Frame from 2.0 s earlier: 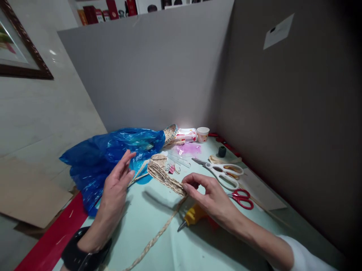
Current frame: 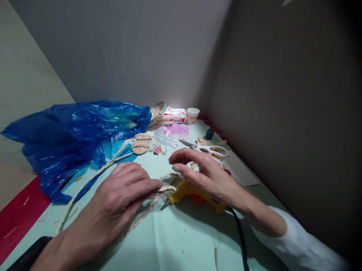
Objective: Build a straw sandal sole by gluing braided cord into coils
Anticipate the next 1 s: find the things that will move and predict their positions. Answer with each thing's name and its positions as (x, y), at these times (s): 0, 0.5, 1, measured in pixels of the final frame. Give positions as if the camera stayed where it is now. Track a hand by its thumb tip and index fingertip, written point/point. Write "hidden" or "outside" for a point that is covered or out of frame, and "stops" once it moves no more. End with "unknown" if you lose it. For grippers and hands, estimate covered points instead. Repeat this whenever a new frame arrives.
braided straw sandal sole with trailing cord: (154, 193) (130, 173) (119, 175)
yellow hot glue gun: (192, 191) (191, 189) (205, 162)
left hand: (149, 191)/(163, 189) (129, 171)/(135, 166) (118, 176)/(129, 166)
right hand: (178, 165)/(176, 168) (204, 197)/(208, 200) (208, 169)/(204, 162)

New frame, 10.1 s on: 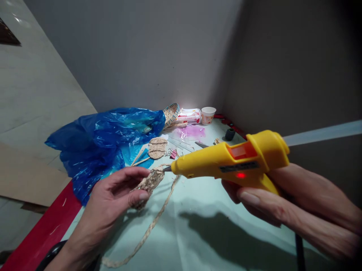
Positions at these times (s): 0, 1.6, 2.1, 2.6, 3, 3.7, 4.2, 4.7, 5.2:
braided straw sandal sole with trailing cord: (148, 186) (149, 192) (149, 194) (148, 193) (138, 177) (159, 204) (154, 203) (159, 202) (156, 192)
yellow hot glue gun: (238, 161) hidden (231, 166) (209, 190) (198, 202) (196, 205) stops
left hand: (152, 188)/(148, 175) (156, 189)/(154, 171) (157, 189)/(156, 170) (155, 187)/(150, 168) (144, 176)/(140, 159) (159, 203)/(164, 179) (157, 204)/(163, 192) (159, 201)/(170, 191) (158, 193)/(163, 182)

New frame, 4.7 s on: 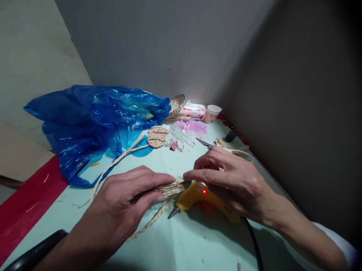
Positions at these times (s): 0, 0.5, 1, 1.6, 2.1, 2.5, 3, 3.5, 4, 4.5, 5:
braided straw sandal sole with trailing cord: (163, 191) (162, 181) (166, 180) (171, 180) (166, 177) (170, 189) (171, 191) (163, 192) (169, 192) (174, 193) (171, 196)
left hand: (162, 190)/(176, 182) (163, 181)/(170, 171) (164, 184)/(170, 172) (164, 184)/(173, 172) (165, 178)/(167, 166) (172, 181)/(178, 174) (168, 180)/(168, 184) (168, 175)/(164, 175) (161, 169)/(166, 171) (170, 183)/(179, 187) (170, 172)/(177, 173)
right hand: (208, 176)/(186, 178) (198, 177)/(181, 166) (201, 168)/(187, 164) (206, 168)/(193, 169) (192, 163)/(186, 160) (189, 165)/(182, 167) (182, 173)/(175, 177) (178, 176)/(171, 172) (185, 163)/(181, 156) (185, 168)/(179, 161) (187, 160)/(184, 157)

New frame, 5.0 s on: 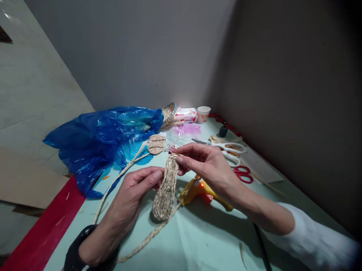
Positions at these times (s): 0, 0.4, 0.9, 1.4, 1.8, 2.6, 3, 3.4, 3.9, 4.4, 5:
braided straw sandal sole with trailing cord: (167, 188) (168, 198) (168, 196) (168, 189) (169, 188) (164, 174) (168, 182) (168, 180) (166, 177) (166, 174) (167, 174)
left hand: (164, 170)/(171, 170) (170, 177)/(181, 180) (171, 177)/(181, 188) (163, 169)/(167, 173) (166, 177)/(170, 178) (164, 178)/(168, 168) (166, 182)/(173, 174) (164, 183)/(171, 174) (162, 179)/(165, 168) (159, 178)/(163, 170) (159, 178)/(163, 170)
right hand: (173, 157)/(172, 156) (173, 160)/(171, 157) (173, 159)/(171, 156) (173, 160)/(173, 158) (172, 163)/(170, 160) (178, 174)/(173, 150) (183, 184)/(173, 181) (179, 185)/(171, 181) (181, 180)/(174, 175) (181, 180)/(172, 167) (183, 177)/(175, 166)

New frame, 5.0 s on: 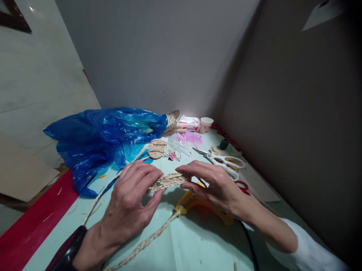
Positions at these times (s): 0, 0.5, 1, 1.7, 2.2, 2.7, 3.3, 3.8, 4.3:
braided straw sandal sole with trailing cord: (169, 181) (167, 188) (167, 191) (159, 207) (161, 202) (163, 206) (172, 189) (173, 201) (170, 201)
left hand: (159, 184)/(165, 176) (163, 189)/(170, 185) (163, 192)/(170, 194) (173, 190)/(170, 197) (176, 199)/(173, 200) (178, 202)/(174, 198) (179, 192)/(171, 194) (178, 198)/(177, 203) (174, 201)/(169, 210)
right hand: (183, 186)/(177, 174) (174, 191)/(168, 185) (178, 189)/(173, 190) (181, 190)/(171, 191) (178, 191)/(172, 192) (179, 190)/(171, 191) (190, 176)/(185, 171) (189, 186)/(181, 186) (188, 189)/(180, 193)

